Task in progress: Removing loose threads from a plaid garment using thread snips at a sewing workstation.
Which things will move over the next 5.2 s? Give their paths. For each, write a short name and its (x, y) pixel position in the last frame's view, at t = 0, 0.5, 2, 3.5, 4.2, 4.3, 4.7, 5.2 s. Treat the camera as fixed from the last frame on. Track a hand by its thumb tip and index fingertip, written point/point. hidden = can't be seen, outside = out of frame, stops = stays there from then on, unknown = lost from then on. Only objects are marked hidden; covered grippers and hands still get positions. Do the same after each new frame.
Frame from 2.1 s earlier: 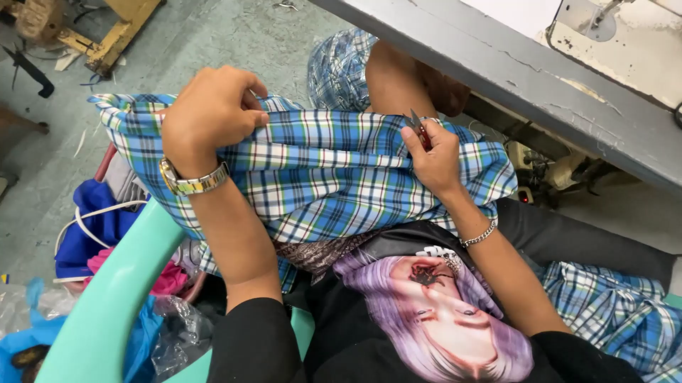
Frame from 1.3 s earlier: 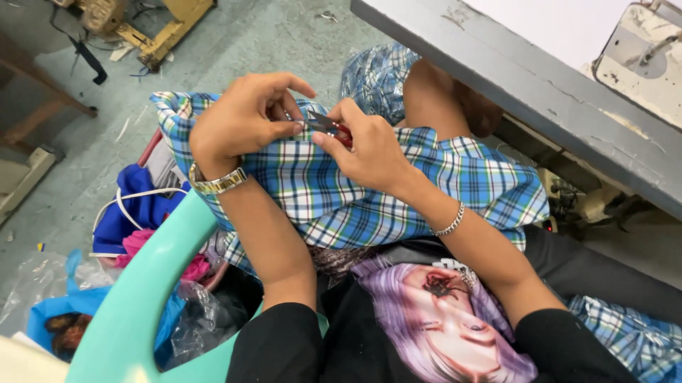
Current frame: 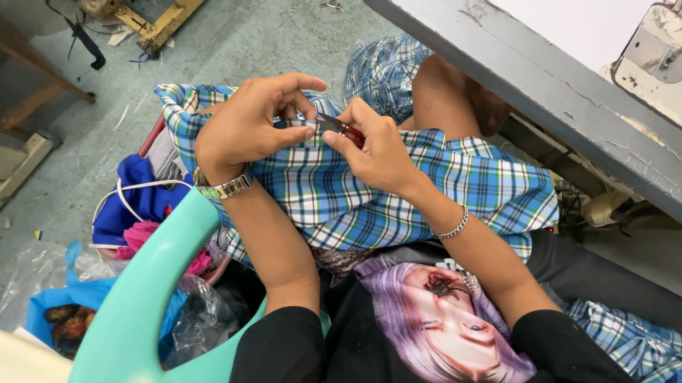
blue plaid garment: (346, 200) (344, 199) (335, 216) (324, 200) (321, 199) (316, 198) (320, 200) (321, 192)
red-handled thread snips: (341, 128) (342, 130) (358, 176) (316, 124) (285, 103) (275, 86) (289, 112) (318, 104)
left hand: (306, 133)/(328, 87) (306, 133)/(329, 88) (318, 154)/(319, 157) (152, 58)/(137, 41) (264, 130)/(248, 148) (251, 114)/(239, 137) (140, 43)/(148, 62) (222, 123)/(233, 99)
right hand: (328, 133)/(337, 129) (327, 137)/(337, 131) (340, 170)/(349, 168) (323, 120)/(316, 121) (282, 104)/(277, 99) (275, 88)/(272, 84) (283, 114)/(280, 114) (287, 127)/(297, 103)

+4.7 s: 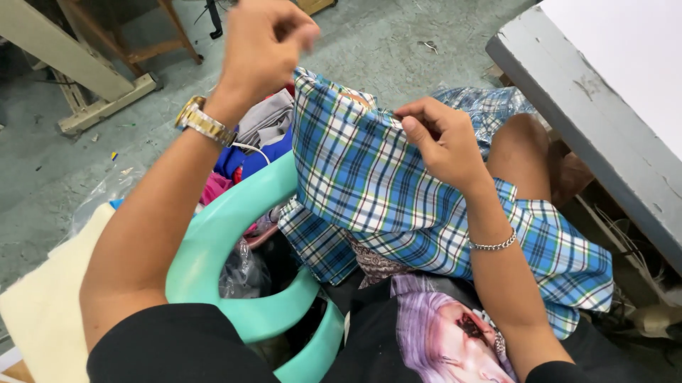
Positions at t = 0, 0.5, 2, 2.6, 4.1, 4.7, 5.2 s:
red-handled thread snips: (407, 119) (425, 121) (432, 141) (433, 142) (454, 128) (427, 144) (449, 145)
left hand: (314, 30)/(315, 46) (346, 110)/(363, 95) (380, 106)/(386, 79) (381, 93)/(381, 87) (332, 41)/(323, 15) (386, 122)/(381, 124) (412, 146)/(419, 120)
right hand: (404, 119)/(395, 119) (392, 132)/(406, 116) (416, 135)/(419, 149) (416, 136)/(420, 152) (445, 120)/(445, 134) (404, 142)/(407, 129) (420, 137)/(420, 134)

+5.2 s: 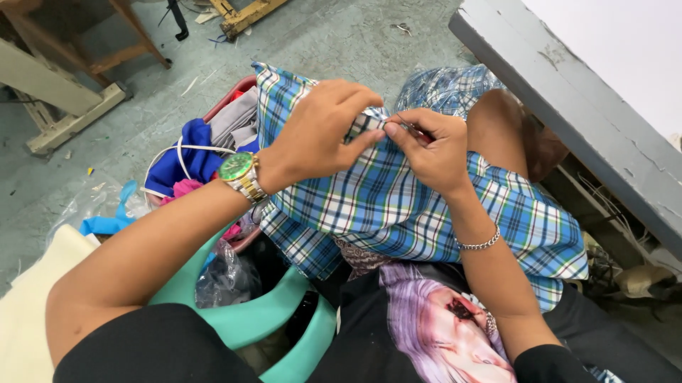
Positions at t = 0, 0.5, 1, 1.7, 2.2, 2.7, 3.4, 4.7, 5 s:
blue plaid garment: (382, 197) (387, 194) (388, 194) (394, 187) (396, 191) (400, 190) (392, 199) (400, 192) (401, 158)
red-handled thread snips: (416, 131) (439, 125) (582, 76) hidden hidden hidden (443, 150) (474, 174) (521, 191)
left hand: (378, 135)/(382, 108) (378, 142)/(383, 142) (383, 146)/(381, 152) (381, 144)/(373, 156) (370, 141)/(376, 149) (381, 143)/(334, 149) (385, 137)/(402, 110) (362, 238)/(365, 243) (427, 245)/(425, 237)
right hand: (387, 125)/(386, 123) (407, 108)/(405, 107) (567, 63)/(546, 71) outside unknown

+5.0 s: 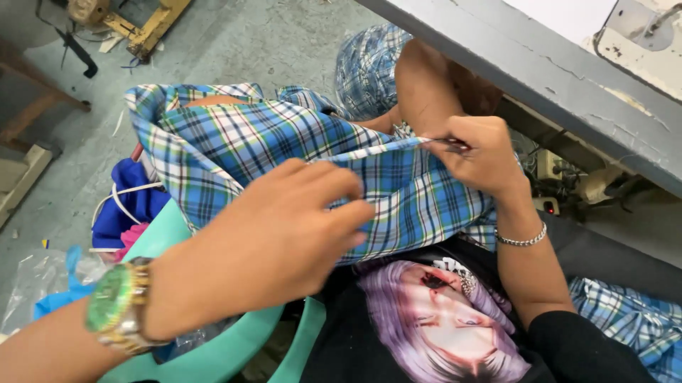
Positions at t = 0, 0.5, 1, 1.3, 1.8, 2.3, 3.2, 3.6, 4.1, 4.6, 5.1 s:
blue plaid garment: (314, 149) (335, 185) (333, 189) (341, 192) (335, 190) (339, 186) (347, 202) (323, 173) (321, 164) (318, 170) (317, 172)
red-handled thread snips: (450, 144) (487, 134) (467, 135) (478, 135) (458, 130) (485, 122) (543, 163) (527, 191) (529, 151) (501, 142) (486, 140)
left hand: (356, 236)/(349, 229) (439, 138)/(432, 133) (424, 153)/(444, 115) (435, 125)/(435, 125) (422, 98)/(417, 110) (400, 71)/(404, 58) (441, 177)/(426, 161) (493, 154)/(485, 150) (472, 118)/(457, 130) (467, 111)/(455, 126) (469, 112)/(462, 121)
right hand: (421, 146)/(428, 144) (457, 131)/(459, 125) (445, 132)/(449, 135) (453, 128)/(458, 139) (449, 129)/(455, 124) (468, 120)/(472, 126) (498, 174)/(502, 158) (490, 191)/(492, 188) (500, 146)/(494, 150) (479, 144)/(480, 146) (469, 142)/(468, 145)

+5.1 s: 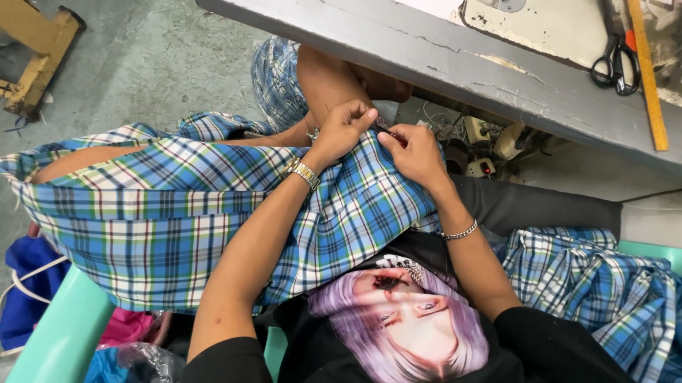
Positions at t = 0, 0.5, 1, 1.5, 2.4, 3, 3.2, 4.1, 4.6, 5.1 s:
blue plaid garment: (243, 202) (243, 203) (277, 212) (263, 200) (283, 203) (279, 215) (285, 211) (265, 213) (259, 215) (255, 211)
red-handled thread snips: (392, 134) (395, 131) (497, 116) (633, 94) (646, 97) (646, 97) (646, 97) (594, 91) (572, 100) (462, 172)
left hand: (375, 108)/(371, 117) (370, 106)/(368, 118) (286, 71)/(260, 68) (402, 177)/(373, 183) (264, 254)/(248, 267) (509, 218)/(467, 130) (479, 170)/(469, 159) (437, 172)/(425, 174) (430, 176)/(421, 176) (425, 185)/(423, 177)
right hand: (384, 136)/(385, 139) (387, 128)/(384, 136) (467, 138)/(454, 146) (600, 83)/(609, 109) (481, 139)/(468, 153) (501, 202)/(503, 230) (495, 194)/(500, 226) (584, 91)/(593, 91) (563, 100)/(564, 105) (427, 171)/(431, 171)

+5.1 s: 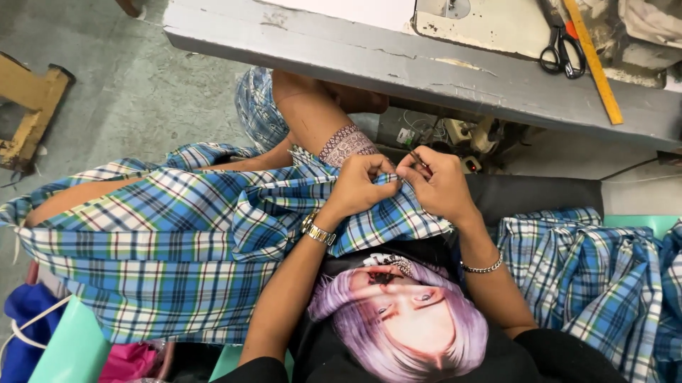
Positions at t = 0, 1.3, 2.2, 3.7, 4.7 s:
blue plaid garment: (240, 229) (243, 232) (241, 231) (243, 228) (252, 214)
red-handled thread snips: (420, 163) (440, 175) (408, 179) (548, 60) (548, 60)
left hand: (399, 184)/(396, 176) (404, 179)/(400, 170) (403, 184)/(402, 172) (382, 127)/(391, 133) (237, 63)/(231, 60)
right hand: (398, 170)/(402, 170) (435, 170)/(422, 172) (397, 180)/(403, 178) (416, 188)/(424, 176) (385, 180)/(380, 178)

